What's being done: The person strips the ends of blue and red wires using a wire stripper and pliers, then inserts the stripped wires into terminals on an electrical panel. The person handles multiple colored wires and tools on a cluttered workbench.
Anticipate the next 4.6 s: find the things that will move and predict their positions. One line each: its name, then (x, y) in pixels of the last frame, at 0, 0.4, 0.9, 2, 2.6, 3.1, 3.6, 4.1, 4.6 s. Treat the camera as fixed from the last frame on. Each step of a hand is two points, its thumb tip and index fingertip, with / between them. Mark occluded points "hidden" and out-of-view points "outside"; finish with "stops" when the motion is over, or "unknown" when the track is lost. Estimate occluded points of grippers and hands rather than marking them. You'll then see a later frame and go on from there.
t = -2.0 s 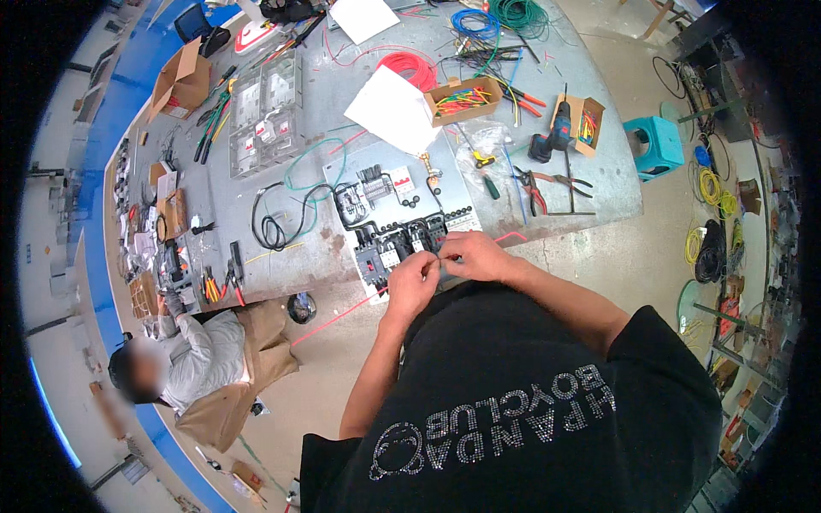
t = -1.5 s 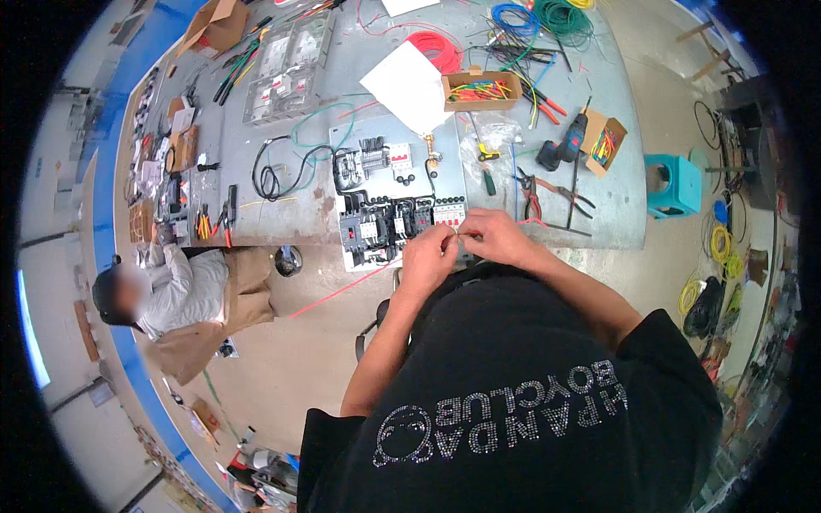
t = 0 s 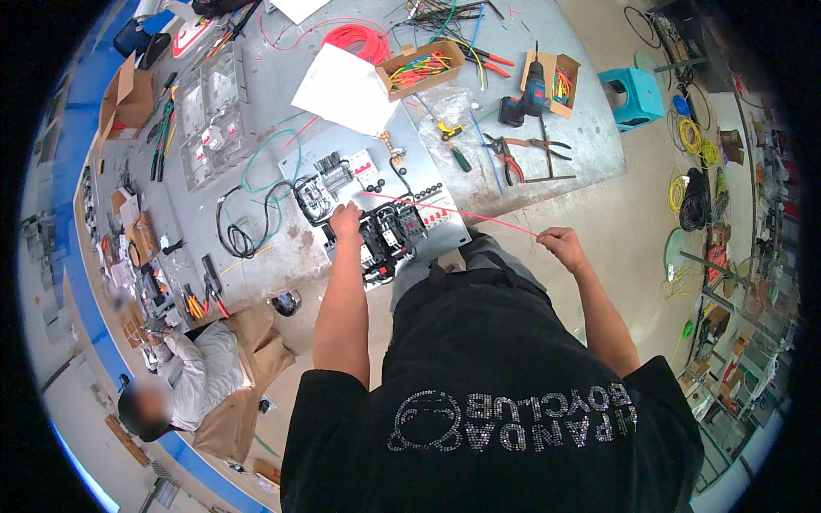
long red wire: (476, 215) (476, 212) (475, 206) (473, 208) (472, 206) (475, 204) (464, 199) (460, 201) (421, 203)
left hand: (349, 202)/(351, 205) (371, 187)/(375, 185) (379, 181)/(381, 180) (378, 181)/(381, 180) (381, 183)/(384, 182) (384, 182)/(386, 180) (388, 182)/(394, 181) (368, 187)/(374, 186) (319, 236)/(314, 235)
right hand: (542, 240)/(539, 242) (536, 232)/(534, 236) (529, 224)/(530, 227) (525, 226)/(526, 229) (528, 225)/(529, 228) (531, 222)/(532, 224) (533, 219)/(535, 223) (525, 216)/(529, 218) (483, 188)/(486, 186)

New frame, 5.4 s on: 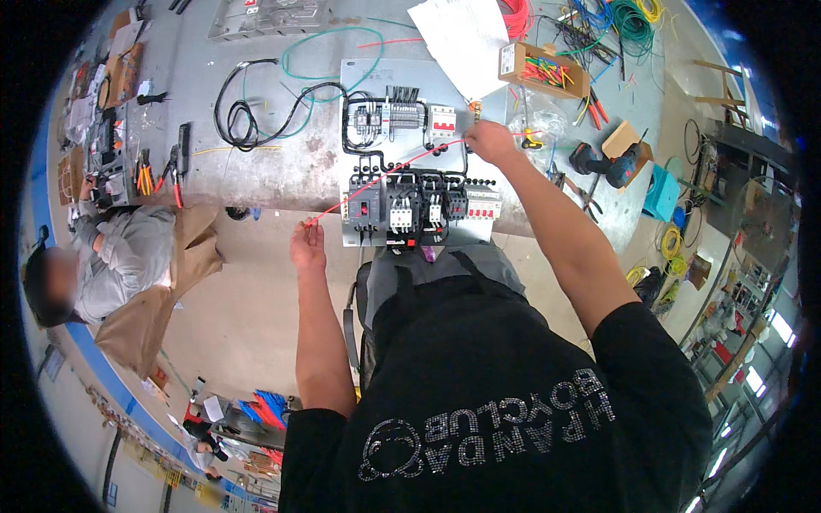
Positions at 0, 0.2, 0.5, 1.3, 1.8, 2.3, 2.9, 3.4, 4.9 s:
left hand: (298, 225)/(303, 220) (296, 231)/(301, 225) (295, 233)/(299, 227) (294, 230)/(300, 225) (293, 229)/(299, 223) (295, 228)/(301, 223) (307, 221)/(312, 216) (320, 203)/(323, 200) (341, 196)/(342, 200)
right hand: (470, 139)/(471, 141) (462, 139)/(464, 141) (460, 135)/(460, 137) (455, 137)/(460, 138) (456, 137)/(461, 138) (456, 137)/(460, 137) (455, 137)/(460, 136) (456, 137)/(461, 136) (482, 129)/(483, 129)

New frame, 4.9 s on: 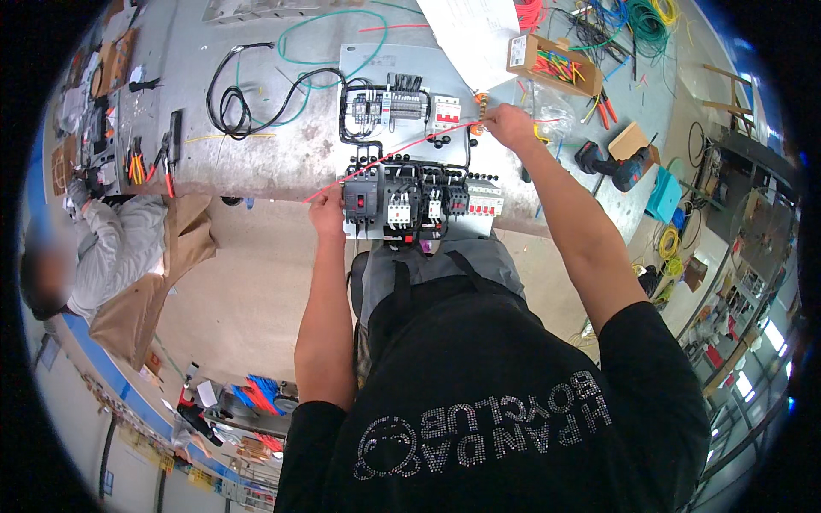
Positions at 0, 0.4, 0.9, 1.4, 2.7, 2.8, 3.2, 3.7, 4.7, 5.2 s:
left hand: (337, 186)/(337, 191) (352, 181)/(343, 176) (361, 172)/(353, 167) stops

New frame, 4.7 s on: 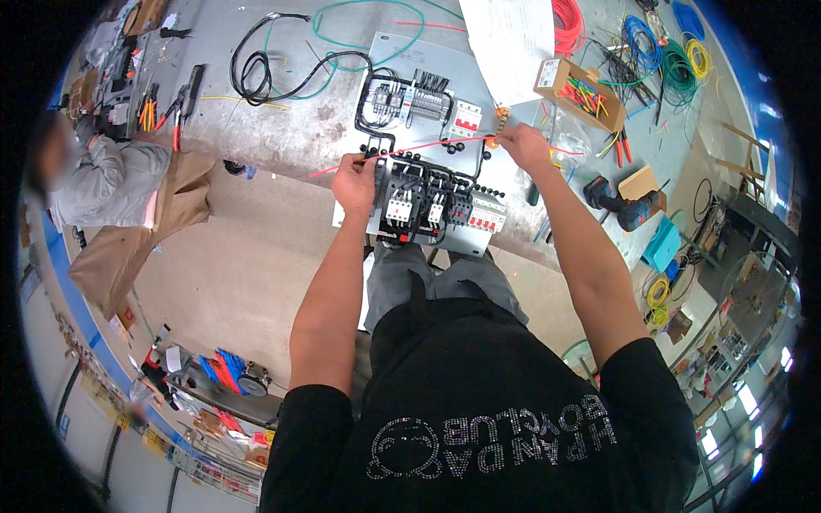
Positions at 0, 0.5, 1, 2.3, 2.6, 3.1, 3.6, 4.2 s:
long red wire: (443, 142) (453, 141) (453, 140) (448, 139) (452, 139) (451, 139) (453, 151) (420, 201)
left hand: (373, 159)/(363, 158) (375, 160)/(363, 160) (378, 159)/(362, 161) (372, 159)/(356, 162) (371, 159)/(356, 161) (372, 158)/(356, 162) (367, 159)/(355, 161) (485, 216)/(488, 205)
right hand: (501, 140)/(503, 137) (510, 139)/(510, 135) (508, 139)/(509, 135) (503, 138)/(508, 140) (503, 140)/(508, 142) (502, 140)/(508, 141) (505, 156)/(509, 155) (491, 213)/(495, 207)

